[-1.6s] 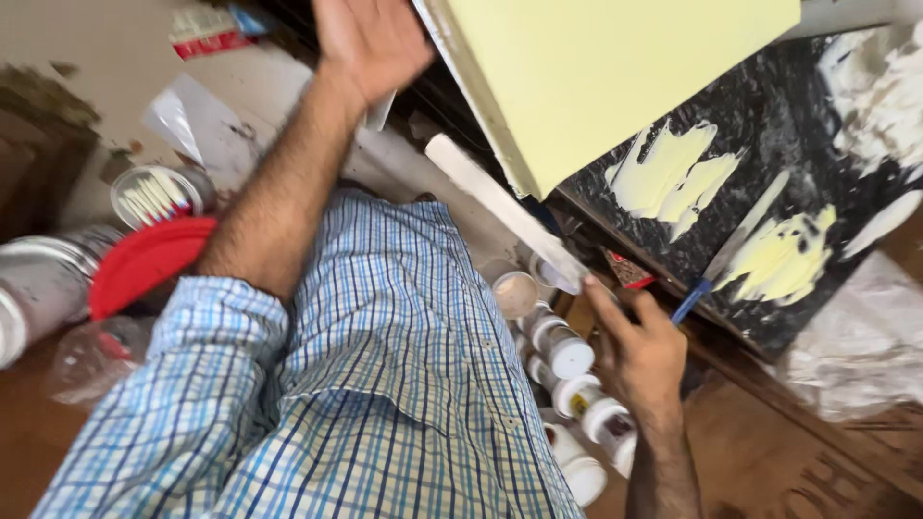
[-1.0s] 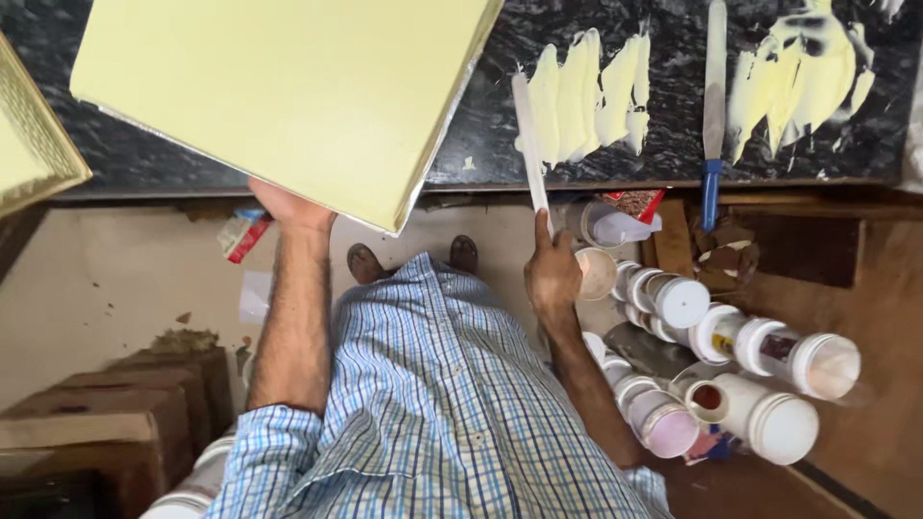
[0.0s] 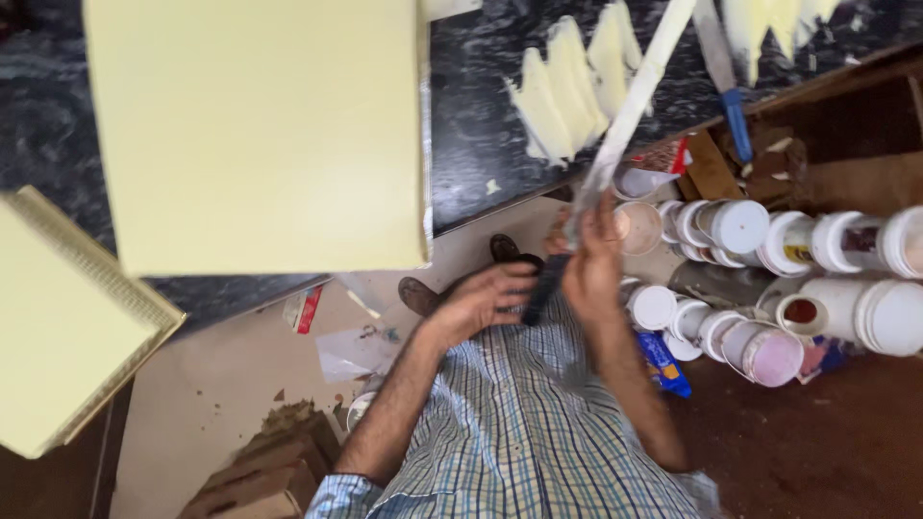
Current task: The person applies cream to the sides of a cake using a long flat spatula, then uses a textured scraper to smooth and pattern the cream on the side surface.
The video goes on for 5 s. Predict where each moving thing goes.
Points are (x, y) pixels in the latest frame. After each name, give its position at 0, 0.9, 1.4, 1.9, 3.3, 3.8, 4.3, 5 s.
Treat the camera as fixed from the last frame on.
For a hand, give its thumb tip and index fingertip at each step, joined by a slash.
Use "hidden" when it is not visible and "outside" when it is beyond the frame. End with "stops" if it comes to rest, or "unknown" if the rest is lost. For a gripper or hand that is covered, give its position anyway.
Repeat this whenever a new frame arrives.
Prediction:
long black-handled spatula: (613, 151) (647, 68) (685, 99) (797, 226) (788, 181) (695, 122) (648, 106) (588, 140)
blue-handled palette knife: (721, 69) (711, 99) (774, 91) (506, 188) (503, 191) outside (709, 90) (747, 43)
left hand: (491, 269)/(520, 260) (586, 228)/(589, 236) (608, 254)/(600, 259) (653, 321)/(648, 314) (640, 298)/(638, 294) (594, 258)/(592, 264) (598, 186)/(598, 207) (562, 230)/(574, 243)
right hand: (587, 215)/(597, 179) (741, 178)/(744, 151) (773, 149)/(766, 154) (563, 242)/(556, 218) (560, 236)/(548, 211) (768, 34)/(775, 12) (721, 180)/(724, 155) (727, 115)/(740, 80)

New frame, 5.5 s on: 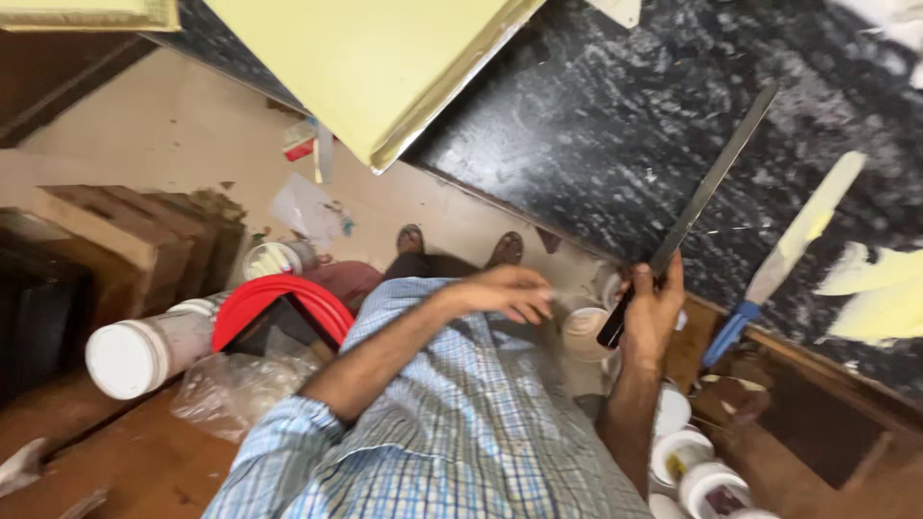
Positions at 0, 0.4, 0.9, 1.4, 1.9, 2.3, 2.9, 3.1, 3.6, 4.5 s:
large square yellow cake on board: (375, 50) outside outside outside outside outside (401, 19) (395, 33) (416, 41) outside
long black-handled spatula: (692, 213) (748, 178) stops
white triangular serrated scraper: (620, 9) (620, 9) (651, 0) (655, 80) outside outside (538, 77) (507, 145) (566, 135) outside
left hand: (540, 290)/(545, 295) (362, 123)/(373, 120) (333, 83)/(350, 83) (353, 45)/(394, 50) (357, 88)/(387, 82) (356, 98)/(386, 90) (368, 89)/(399, 81) (372, 88)/(401, 82) (412, 98)/(439, 91) (365, 106)/(389, 94)
right hand: (635, 265)/(657, 242) (615, 146)/(634, 133) (643, 7)/outside (662, 100)/(663, 95) outside outside (566, 114)/(584, 86) (541, 172)/(556, 146) (599, 154)/(608, 133) outside

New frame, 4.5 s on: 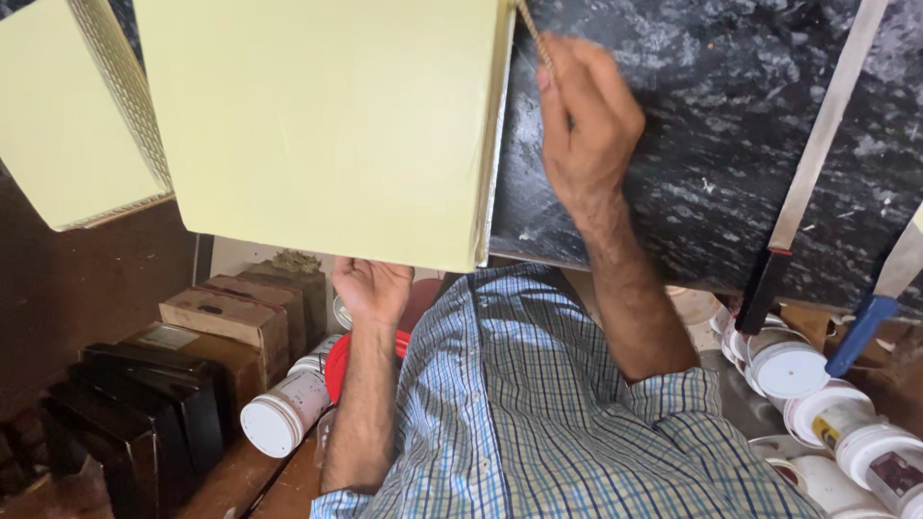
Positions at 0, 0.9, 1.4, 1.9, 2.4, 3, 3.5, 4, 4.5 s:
large square yellow cake on board: (325, 115) (309, 98) (308, 98) (318, 146) (323, 163) (330, 97) (308, 124) (303, 143) (310, 85)
white triangular serrated scraper: (531, 29) (622, 199) (566, 183) (499, 164) (522, 255) (598, 20) (487, 152) (515, 294) (602, 161)
left hand: (347, 236)/(363, 218) (317, 228)/(337, 207) (311, 233)/(331, 213) (328, 228)/(349, 206) (349, 222)/(370, 207) (291, 244)/(335, 205) (310, 232)/(351, 201) (326, 217)/(359, 196) (312, 222)/(353, 198)
right hand: (547, 71)/(552, 36) (626, 226)/(629, 214) outside (526, 212)/(535, 191) (553, 294)/(554, 278) (602, 56)/(612, 27) (515, 206)/(519, 182) (576, 323)/(572, 306) (633, 201)/(629, 191)

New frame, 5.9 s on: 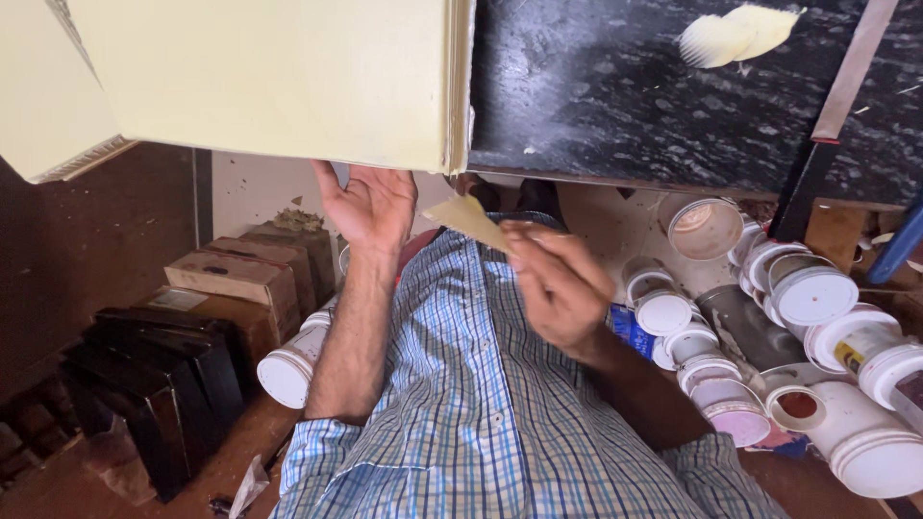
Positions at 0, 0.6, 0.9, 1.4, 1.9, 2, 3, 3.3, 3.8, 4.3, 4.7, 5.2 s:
large square yellow cake on board: (281, 72) (309, 29) (305, 3) (310, 10) (305, 10) (299, 1) (301, 80) (325, 65) (387, 37) (304, 33) (345, 61) (320, 37)
white triangular serrated scraper: (469, 219) (585, 130) outside outside outside outside hidden hidden hidden hidden hidden hidden
left hand: (311, 155)/(351, 117) (315, 177)/(352, 140) (274, 203)/(305, 165) (280, 208)/(333, 164) (256, 218)/(305, 167) (247, 216)/(301, 165) (250, 210)/(290, 191) (255, 202)/(303, 181) (225, 194)/(269, 149) (283, 204)/(366, 158) (248, 205)/(337, 164) (261, 199)/(338, 173)
right hand: (521, 245)/(515, 230) (606, 159)/(605, 149) (678, 4)/outside (536, 30)/outside outside outside (431, 169)/(426, 186) (462, 232)/(455, 233) (703, 183)/(734, 145) (697, 231)/(693, 214) (642, 217)/(665, 168) (601, 214)/(632, 152)

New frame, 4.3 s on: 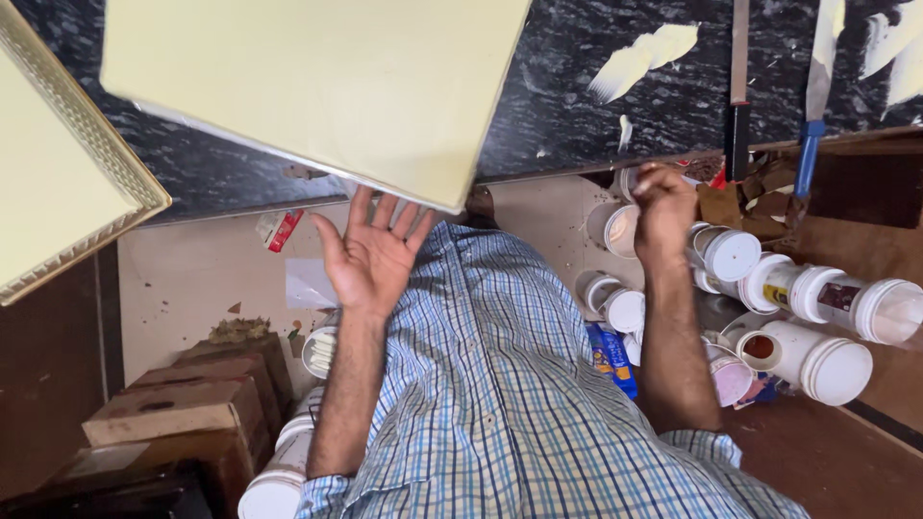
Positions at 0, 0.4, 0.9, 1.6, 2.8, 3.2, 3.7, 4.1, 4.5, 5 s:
large square yellow cake on board: (317, 72) (351, 92) (328, 76) (324, 67) (315, 64) (325, 81) (355, 87) (334, 80) (322, 51) (334, 42)
left hand: (308, 220)/(371, 175) (273, 229)/(347, 183) (279, 226)/(350, 190) (277, 232)/(344, 193) (335, 218)/(376, 183) (340, 209)/(385, 180) (240, 227)/(294, 178) (288, 210)/(345, 162) (291, 211)/(350, 171) (280, 204)/(330, 166)
right hand: (638, 194)/(632, 180) (601, 181)/(605, 144) (563, 198)/(575, 143) (538, 207)/(540, 159) (499, 56)/(502, 76) (463, 204)/(461, 218) (610, 182)/(613, 182) (586, 178)/(589, 138) (538, 87)/(533, 80) outside

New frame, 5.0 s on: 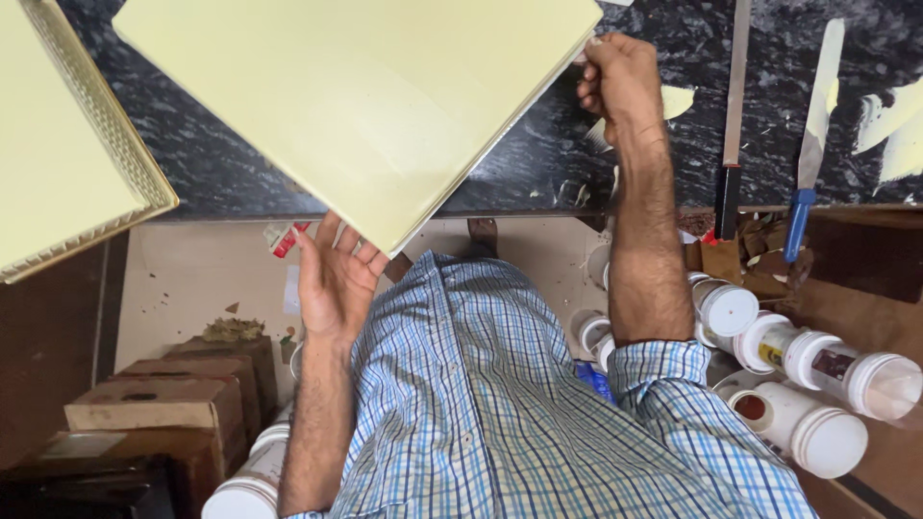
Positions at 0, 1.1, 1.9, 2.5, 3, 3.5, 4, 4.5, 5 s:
large square yellow cake on board: (368, 87) (385, 147) (385, 112) (356, 110) (363, 132) (368, 164) (382, 155) (383, 137) (326, 105)
left hand: (297, 234)/(348, 198) (358, 228)/(402, 199) (264, 230)/(325, 195) (286, 229)/(363, 191) (257, 234)/(343, 200) (286, 234)/(359, 197) (259, 235)/(349, 195) (218, 243)/(284, 183) (266, 233)/(342, 186)
right hand: (593, 45)/(583, 60) (470, 233)/(460, 235) (669, 236)/(676, 188) (594, 57)/(579, 61) (566, 55)/(562, 66) (473, 182)/(468, 193) (515, 241)/(505, 241) (635, 237)/(625, 180) (578, 178)/(577, 164)

